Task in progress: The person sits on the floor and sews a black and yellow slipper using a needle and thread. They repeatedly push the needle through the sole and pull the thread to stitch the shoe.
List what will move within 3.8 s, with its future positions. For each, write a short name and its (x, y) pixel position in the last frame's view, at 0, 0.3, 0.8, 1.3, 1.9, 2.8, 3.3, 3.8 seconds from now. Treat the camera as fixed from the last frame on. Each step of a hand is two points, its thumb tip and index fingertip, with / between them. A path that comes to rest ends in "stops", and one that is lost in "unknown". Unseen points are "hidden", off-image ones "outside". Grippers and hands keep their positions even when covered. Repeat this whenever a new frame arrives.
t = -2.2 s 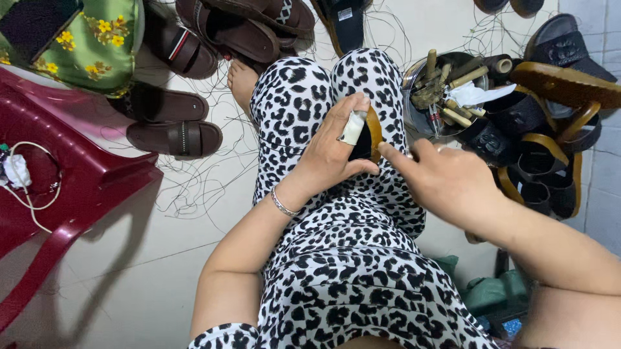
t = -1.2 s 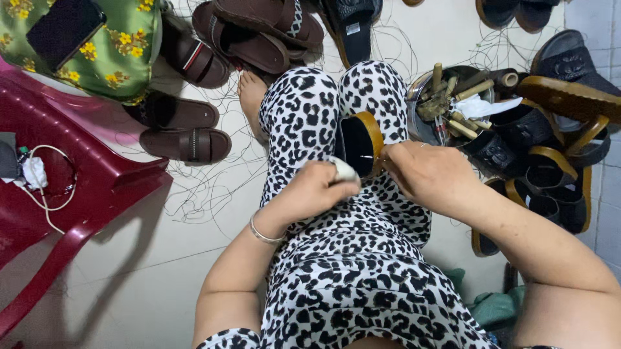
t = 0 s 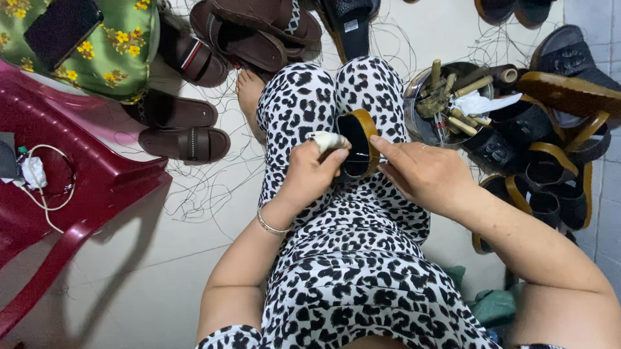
sewing needle with wooden handle: (373, 155) (389, 163) (416, 177) hidden hidden (437, 160) (381, 159) hidden
left hand: (349, 159)/(351, 149) (369, 160)/(365, 156) (362, 164)/(346, 173) (334, 158)/(346, 143) (299, 149)/(325, 153) (357, 171)/(358, 160) (233, 127)/(219, 107) (376, 170)/(364, 106)
right hand: (386, 164)/(376, 141) (403, 173)/(378, 149) (415, 151)/(407, 171) (369, 178)/(357, 171) (423, 143)/(420, 113) (397, 155)/(392, 145) (405, 176)/(378, 151) (430, 171)/(386, 146)

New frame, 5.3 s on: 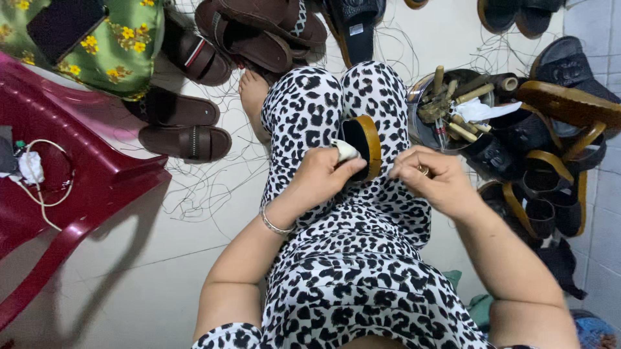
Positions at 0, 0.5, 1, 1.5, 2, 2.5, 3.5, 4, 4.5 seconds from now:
sewing needle with wooden handle: (423, 171) hidden hidden hidden (428, 152) (378, 160) hidden hidden (381, 160)
thin dark thread: (380, 164) hidden hidden hidden hidden (352, 156) hidden hidden (356, 159)
left hand: (363, 166)/(352, 165) (334, 159)/(349, 148) (316, 189)/(301, 193) (207, 90)/(237, 92) (334, 169)/(335, 161) (319, 139)/(296, 113) (361, 180)/(356, 174) (356, 161)/(362, 150) (347, 172)/(345, 158)
right hand: (404, 168)/(398, 174) (372, 182)/(358, 175) (580, 80)/(570, 80) (407, 151)/(398, 175) (399, 163)/(397, 122) (406, 175)/(380, 152) (392, 163)/(385, 152) (406, 166)/(385, 149) (411, 171)/(388, 154)

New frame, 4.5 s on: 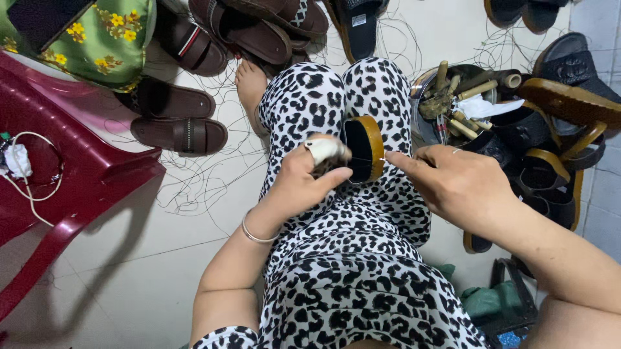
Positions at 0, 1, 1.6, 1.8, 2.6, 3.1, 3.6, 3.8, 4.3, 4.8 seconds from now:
thin dark thread: (361, 160) hidden hidden hidden (388, 166) (354, 191) (279, 145) (244, 124) (314, 148) (356, 162)
left hand: (351, 174)/(349, 159) (380, 174)/(367, 125) (359, 197)/(353, 196) (355, 188)/(358, 184) (359, 158)/(346, 161) (350, 164)/(362, 158) (307, 152)/(329, 152) (212, 96)/(242, 77) (333, 130)/(339, 121) (218, 121)/(206, 119)
right hand: (416, 173)/(394, 156) (401, 165)/(389, 152) (396, 163)/(386, 142) (394, 162)/(386, 141) (415, 168)/(410, 183) (382, 169)/(372, 163) (427, 131)/(429, 108) (392, 173)/(388, 172) (415, 136)/(399, 157) (411, 177)/(384, 148)

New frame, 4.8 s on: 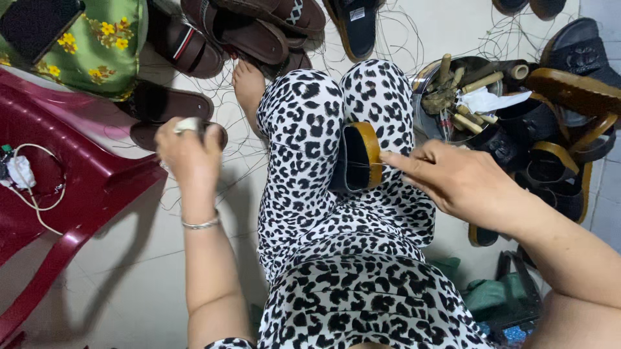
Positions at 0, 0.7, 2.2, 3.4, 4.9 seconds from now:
black slipper with yellow sole: (357, 158) (369, 151) (369, 158) (359, 160) (362, 157)
thin dark thread: (358, 164) hidden hidden (285, 161) (358, 162)
left hand: (215, 126)/(202, 124) (392, 180)/(371, 127) (370, 169)/(358, 169) (248, 143)/(289, 102) (369, 175)/(350, 122)
right hand: (414, 182)/(386, 153) (456, 177)/(397, 151) (438, 170)/(431, 166) (389, 171)/(379, 146) (430, 171)/(390, 152)

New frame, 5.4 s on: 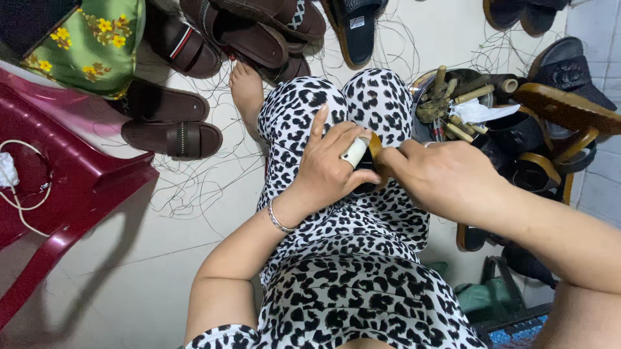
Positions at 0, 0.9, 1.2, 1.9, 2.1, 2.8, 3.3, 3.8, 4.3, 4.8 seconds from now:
black slipper with yellow sole: (367, 163) (369, 167) (365, 167) (360, 169) (360, 169) (360, 169) (360, 169) (365, 135) (368, 150) (371, 148)
sewing needle with wooden handle: hidden (450, 165) (436, 170) hidden hidden (415, 169) hidden hidden hidden (399, 188)
thin dark thread: (379, 167) (419, 164) (392, 178) hidden hidden (359, 169) hidden hidden hidden hidden
left hand: (387, 181)/(368, 132) (369, 165)/(366, 166) (367, 168)/(343, 178) (329, 175)/(338, 171) (332, 194)/(328, 202) (239, 109)/(273, 115) (291, 158)/(305, 173) (233, 154)/(257, 166) (332, 184)/(313, 149) (392, 197)/(385, 143)
right hand: (409, 168)/(394, 157) (464, 185)/(440, 159) (407, 176)/(399, 183) (561, 52)/(556, 57) (532, 77)/(535, 57) (420, 116)/(414, 152) (373, 177)/(374, 142) (390, 169)/(391, 153) (430, 205)/(425, 171) (424, 204)/(404, 186)

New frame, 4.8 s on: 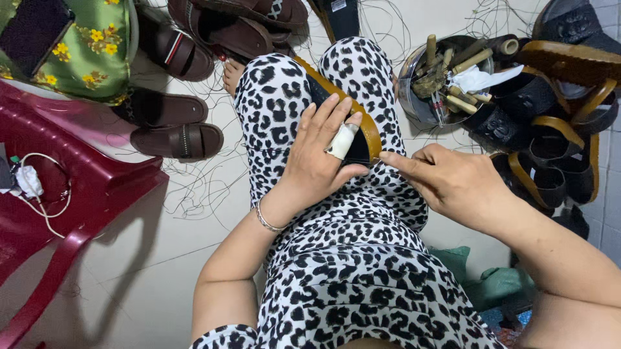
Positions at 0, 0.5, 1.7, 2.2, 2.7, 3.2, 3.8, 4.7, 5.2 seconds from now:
sewing needle with wooden handle: (382, 161) (390, 151) hidden (421, 179) (412, 180) (403, 181) hidden hidden (421, 143)
thin dark thread: hidden hidden hidden hidden (343, 153) (349, 172) (356, 184) (240, 143) (342, 154)
left hand: (373, 170)/(358, 114) (381, 160)/(364, 110) (363, 160)/(367, 142) (343, 151)/(340, 153) (340, 182)/(357, 145) (343, 199)/(352, 220) (350, 216)/(378, 186) (192, 126)/(225, 107) (200, 107)/(236, 107)
right hand: (410, 175)/(386, 158) (414, 164)/(396, 144) (438, 167)/(414, 148) (404, 182)/(413, 200) (365, 168)/(362, 166) (373, 174)/(368, 161) (376, 188)/(360, 181) (389, 178)/(382, 175) (434, 102)/(424, 139)

